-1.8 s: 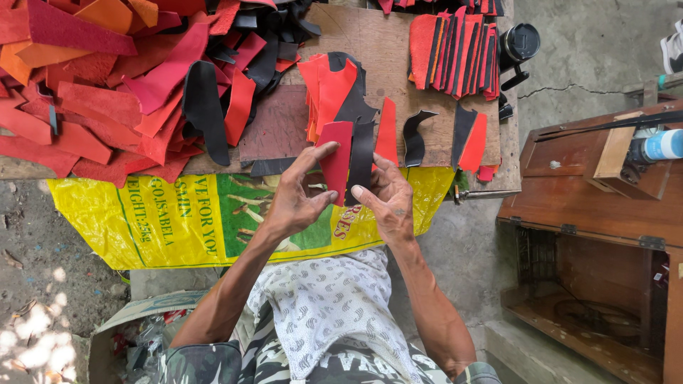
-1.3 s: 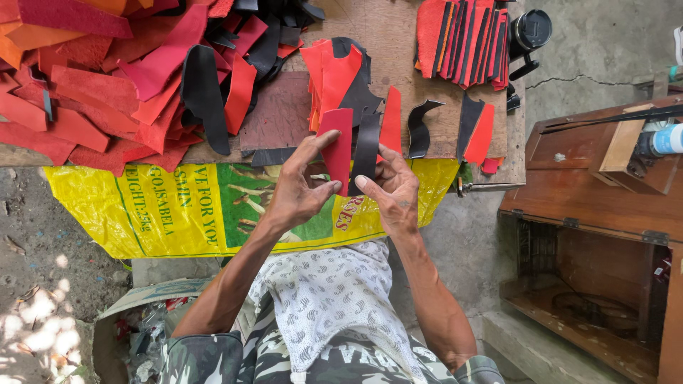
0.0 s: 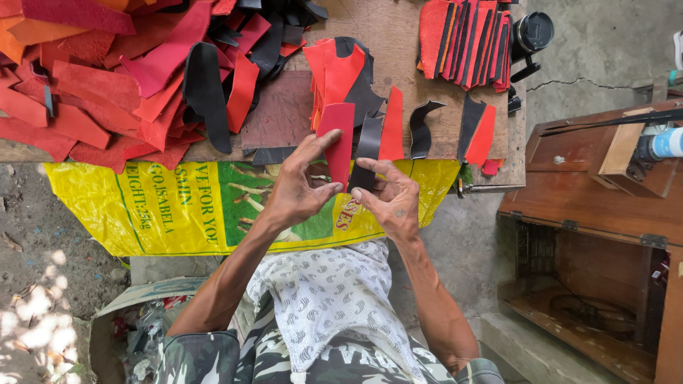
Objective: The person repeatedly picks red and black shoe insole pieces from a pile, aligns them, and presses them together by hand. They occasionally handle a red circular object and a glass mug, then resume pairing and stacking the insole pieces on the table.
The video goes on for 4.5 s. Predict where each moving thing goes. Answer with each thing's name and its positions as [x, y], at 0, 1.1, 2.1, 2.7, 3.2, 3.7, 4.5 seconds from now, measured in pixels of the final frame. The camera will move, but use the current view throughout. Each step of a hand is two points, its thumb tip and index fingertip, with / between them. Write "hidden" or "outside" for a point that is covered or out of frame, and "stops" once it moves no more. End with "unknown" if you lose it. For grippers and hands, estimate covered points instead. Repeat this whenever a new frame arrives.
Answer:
crimson leather piece: [338, 143] [337, 150] [340, 156] [331, 168] [331, 172] [331, 180] [331, 180]
narrow black leather piece: [366, 153] [364, 157] [365, 162] [358, 172] [355, 176] [354, 183] [353, 184]
left hand: [340, 189]/[340, 130] [339, 181]/[337, 136] [343, 178]/[342, 147] [338, 178]/[343, 150] [342, 183]/[344, 153] [339, 178]/[345, 145] [341, 182]/[340, 149]

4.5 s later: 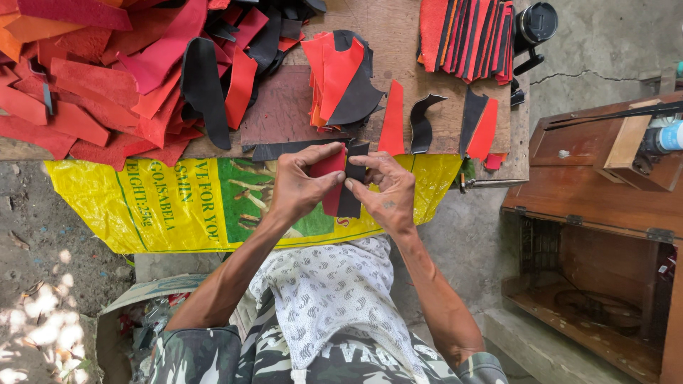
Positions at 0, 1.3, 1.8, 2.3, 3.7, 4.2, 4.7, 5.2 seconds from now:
crimson leather piece: [331, 176] [330, 183] [330, 184] [328, 185] [330, 182] [331, 192] [333, 180] [330, 177]
narrow black leather piece: [353, 179] [349, 191] [349, 191] [347, 191] [353, 186] [353, 196] [357, 184] [352, 180]
left hand: [341, 177]/[340, 144] [343, 174]/[342, 154] [343, 173]/[341, 153] [336, 158]/[338, 151] [335, 156]/[336, 147] [337, 159]/[336, 151] [336, 159]/[337, 149] [331, 154]/[332, 146]
right hand: [348, 184]/[351, 161] [350, 181]/[353, 156] [357, 162]/[363, 146] [352, 164]/[361, 149] [352, 163]/[347, 161] [349, 166]/[348, 168] [355, 163]/[346, 155] [354, 163]/[347, 161]

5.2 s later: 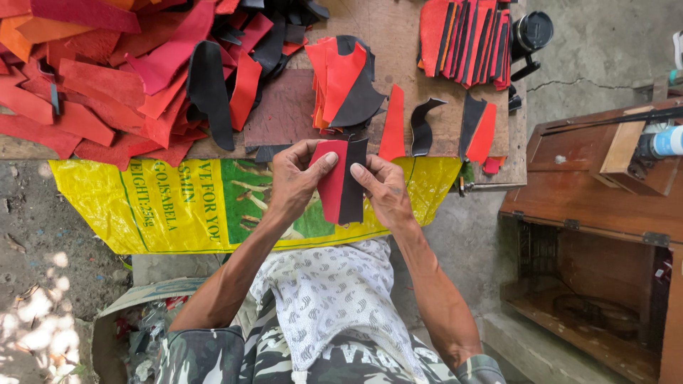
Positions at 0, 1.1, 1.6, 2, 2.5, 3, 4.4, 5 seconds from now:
crimson leather piece: [332, 179] [339, 169] [339, 165] [337, 157] [327, 147] [317, 78] [328, 74] [328, 74]
narrow black leather piece: [353, 182] [360, 173] [363, 167] [362, 161] [355, 148] [347, 75] [353, 74] [353, 74]
left hand: [333, 156]/[334, 149] [343, 158]/[343, 148] [346, 159]/[343, 152] [353, 158]/[344, 141] [342, 145]/[327, 128] [323, 84]/[298, 40] [432, 80]/[431, 68] [435, 52]/[437, 52]
right hand: [355, 166]/[348, 163] [358, 169]/[348, 156] [360, 169]/[354, 159] [351, 172]/[346, 164] [341, 181]/[336, 187] [361, 148]/[361, 138] [453, 77]/[454, 42] [437, 69]/[451, 45]

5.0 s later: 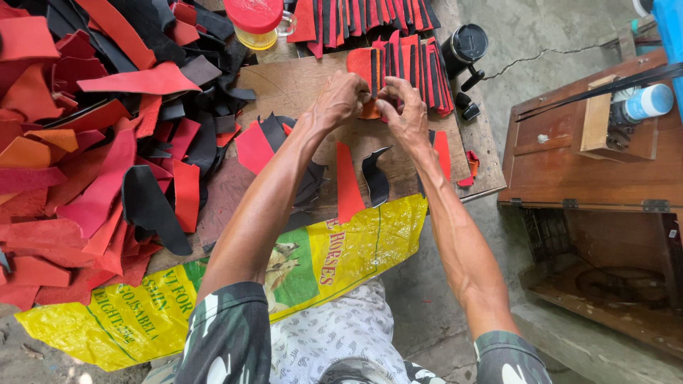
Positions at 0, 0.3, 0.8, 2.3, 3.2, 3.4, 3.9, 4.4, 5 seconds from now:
orange-red leather piece: [361, 77] [345, 28] [267, 255] [316, 241] [295, 222] stops
wide black leather piece: hidden [356, 26] [275, 224] [325, 255] [326, 209] [326, 208] [325, 208] stops
left hand: [370, 92]/[372, 92] [340, 19]/[343, 18] [265, 200]/[259, 181] [307, 261]/[310, 245] [301, 250]/[296, 214] [301, 251]/[298, 215] [300, 251]/[296, 213] stops
right hand: [380, 102]/[387, 78] [376, 101]/[375, 83] [359, 152]/[356, 141] [337, 251]/[340, 249] [326, 242]/[331, 216] [325, 242]/[330, 215] [324, 243]/[329, 218] [322, 243]/[328, 219] [317, 248]/[336, 199]

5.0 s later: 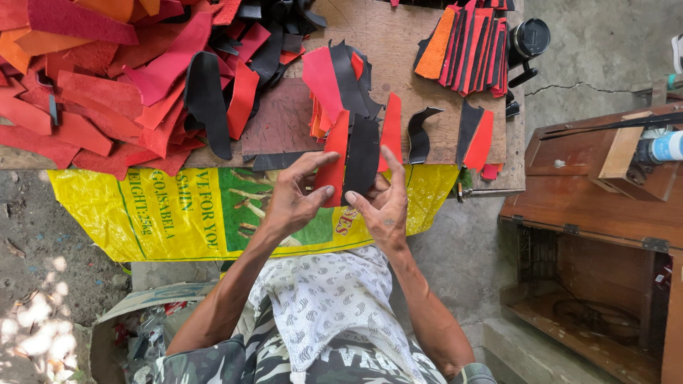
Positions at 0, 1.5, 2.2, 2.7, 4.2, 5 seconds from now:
wide black leather piece: [362, 158] [364, 157] [366, 160] [367, 158] [368, 162] [367, 171]
right hand: [350, 194]/[378, 152] [350, 200]/[360, 160] [350, 201]/[363, 161] [349, 203]/[361, 164] [349, 200]/[356, 175] [354, 196]/[358, 172]

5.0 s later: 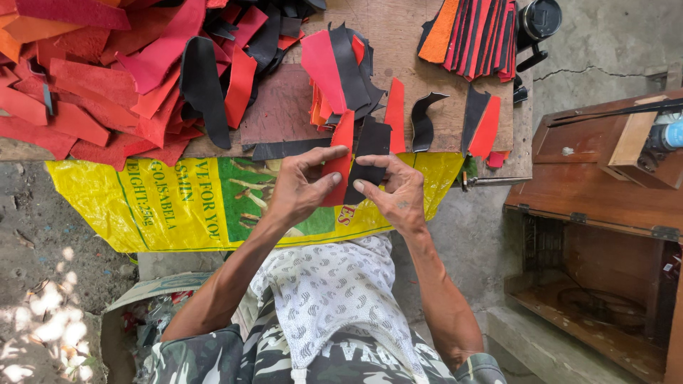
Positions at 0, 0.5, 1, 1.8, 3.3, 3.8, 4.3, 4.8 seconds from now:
orange-red leather piece: [338, 159] [334, 165] [334, 165] [337, 170] [332, 176] [333, 181] stops
wide black leather piece: [369, 159] [366, 164] [365, 164] [366, 171] [360, 177] [361, 180] [360, 183] [359, 186]

